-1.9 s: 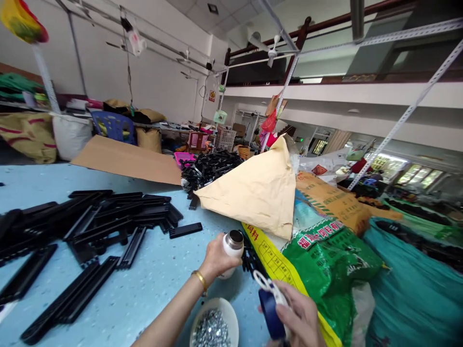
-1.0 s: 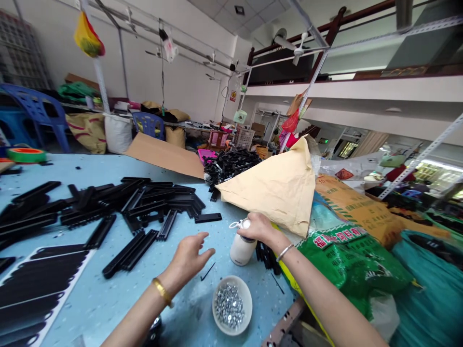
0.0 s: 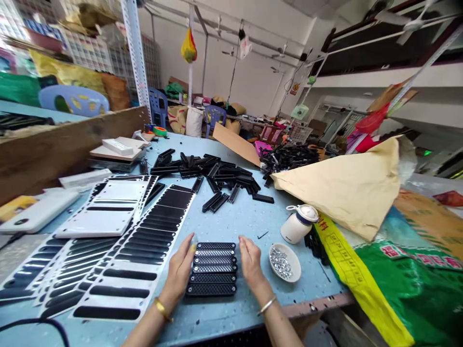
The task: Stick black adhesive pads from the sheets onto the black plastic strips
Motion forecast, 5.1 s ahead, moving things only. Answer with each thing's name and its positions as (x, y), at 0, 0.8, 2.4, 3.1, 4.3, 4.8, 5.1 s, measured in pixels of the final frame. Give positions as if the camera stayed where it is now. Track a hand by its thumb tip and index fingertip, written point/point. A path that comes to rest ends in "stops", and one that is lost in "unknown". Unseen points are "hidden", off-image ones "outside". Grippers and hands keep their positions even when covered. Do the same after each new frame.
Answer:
nearly empty white backing sheet: (103, 208) (103, 208) (99, 244) outside (129, 306) (125, 281) (125, 281)
black adhesive pad: hidden hidden (95, 247) outside (159, 278) (204, 300) (207, 314)
black adhesive pad: (107, 208) (107, 208) (107, 236) outside (136, 295) (130, 277) (130, 277)
left hand: (194, 246)/(195, 235) (153, 290)/(156, 266) (71, 278)/(98, 266) outside (100, 338)/(119, 322) (132, 318)/(126, 304) (195, 303)/(190, 320)
right hand: (241, 239)/(233, 245) (228, 262)/(226, 255) unknown

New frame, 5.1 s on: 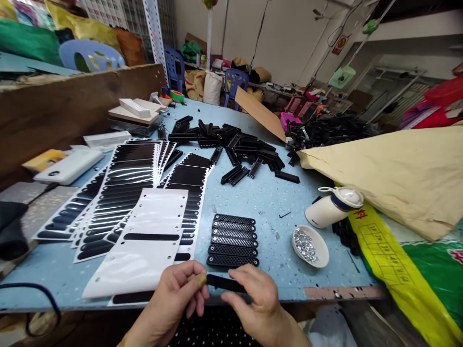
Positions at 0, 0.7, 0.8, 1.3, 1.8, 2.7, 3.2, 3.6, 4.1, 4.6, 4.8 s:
black adhesive pad: (226, 283) (254, 261) (245, 264) (230, 272) (225, 271) (222, 272) (223, 271) (223, 270) (235, 270) (231, 269) (230, 273)
black plastic strip: (233, 261) (233, 261) (227, 259) (225, 272) (223, 273) (221, 274) (223, 272) (223, 273) (235, 273) (231, 273) (230, 276)
left hand: (214, 271)/(208, 285) (206, 265)/(207, 255) (207, 267)/(210, 257) (206, 274)/(211, 267) (205, 274)/(210, 266) (205, 274)/(211, 265) (207, 274)/(215, 268) (208, 273)/(215, 268) (208, 273)/(215, 264) (209, 273)/(214, 261) (201, 279)/(208, 261)
right hand: (229, 290)/(227, 279) (262, 267)/(257, 261) (258, 270)/(254, 265) (245, 276)/(239, 270) (240, 274)/(232, 267) (237, 274)/(231, 270) (236, 273)/(231, 269) (237, 274)/(232, 265) (255, 276)/(254, 259) (254, 264)/(250, 264) (266, 264)/(258, 265)

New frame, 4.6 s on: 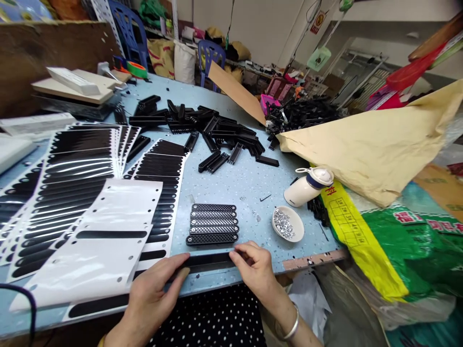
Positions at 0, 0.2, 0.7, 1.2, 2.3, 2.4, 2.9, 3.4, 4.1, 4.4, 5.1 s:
nearly empty white backing sheet: (103, 241) (103, 241) (98, 240) (110, 279) (106, 213) stops
black adhesive pad: (111, 234) (111, 234) (90, 251) (75, 297) (227, 227) (214, 248) (208, 266) (232, 243) (231, 242) (219, 243) (208, 244)
black plastic strip: (212, 239) (212, 239) (212, 239) (212, 239) (212, 239) (212, 239) (212, 239) (206, 239) (206, 245) (208, 246) (209, 249)
left hand: (185, 268)/(190, 255) (175, 277)/(181, 257) outside (20, 334)/(33, 326) (20, 246)/(9, 231) (74, 254)/(69, 246) (189, 265)/(185, 279) (185, 247)/(186, 237) (184, 246)/(190, 239) (185, 249)/(190, 241) (188, 250)/(193, 244)
right hand: (233, 250)/(230, 251) (245, 249)/(237, 251) (92, 305)/(71, 296) (68, 341)/(52, 324) (215, 230)/(214, 224) (206, 254)/(204, 248) (227, 275)/(221, 267) (239, 248)/(236, 247) (240, 245)/(236, 245) (233, 245)/(229, 243) (224, 245)/(219, 242)

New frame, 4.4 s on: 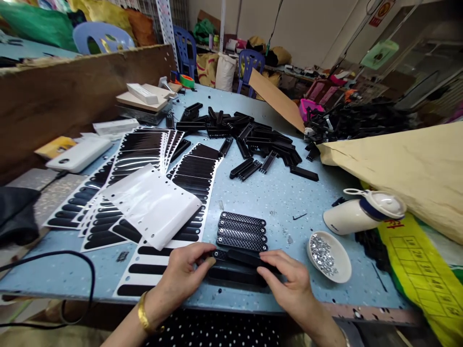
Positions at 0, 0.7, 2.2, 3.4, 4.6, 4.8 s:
black adhesive pad: (247, 258) (236, 257) (234, 256) (236, 255) (234, 267) (234, 267)
black plastic strip: (235, 257) (235, 261) (234, 260) (236, 259) (234, 270) (234, 270)
left hand: (213, 256)/(218, 249) (216, 258)/(221, 252) (217, 255)/(223, 248) (218, 256)/(224, 255) (150, 241)/(159, 224) (102, 259)/(132, 235)
right hand: (263, 266)/(259, 262) (253, 263)/(248, 258) (250, 263)/(246, 257) (250, 262)/(248, 253) unknown

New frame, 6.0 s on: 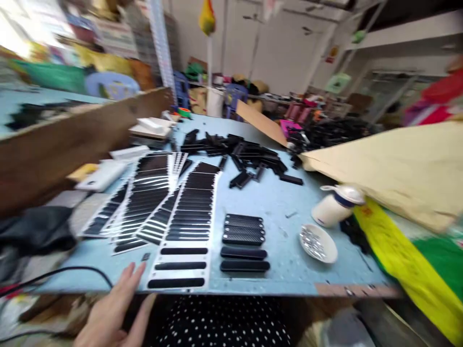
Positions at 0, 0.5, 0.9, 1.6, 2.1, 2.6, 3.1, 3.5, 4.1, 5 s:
full sheet of black adhesive pads: (190, 224) (190, 224) (183, 225) (177, 245) (179, 242) (181, 239) (181, 236) (184, 235) (183, 227) (183, 227)
black adhesive pad: (176, 282) (176, 282) (166, 291) (165, 331) (167, 324) (171, 318) (183, 305) (232, 250) (210, 299) (252, 259)

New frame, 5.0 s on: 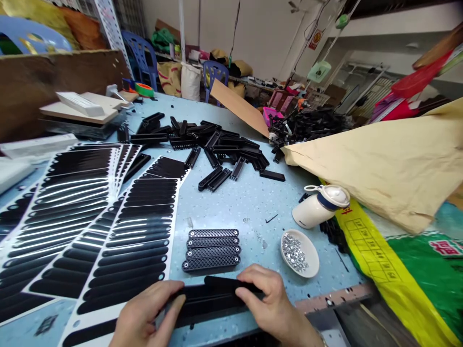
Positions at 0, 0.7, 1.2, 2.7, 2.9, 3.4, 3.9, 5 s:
black adhesive pad: (230, 284) (212, 270) (204, 273) (205, 269) (204, 269) (204, 269) (213, 269) (213, 265)
black plastic strip: (211, 263) (206, 271) (204, 276) (205, 273) (204, 273) (204, 273) (213, 273) (213, 269)
left hand: (184, 294)/(188, 283) (182, 275)/(189, 269) (181, 278)/(189, 273) (185, 276)/(194, 273) stops
right hand: (240, 288)/(235, 286) (233, 271)/(227, 267) (222, 274)/(215, 269) (217, 270)/(213, 266) (217, 271)/(213, 265) (218, 273)/(214, 264) (242, 271)/(239, 263) (240, 268)/(233, 259)

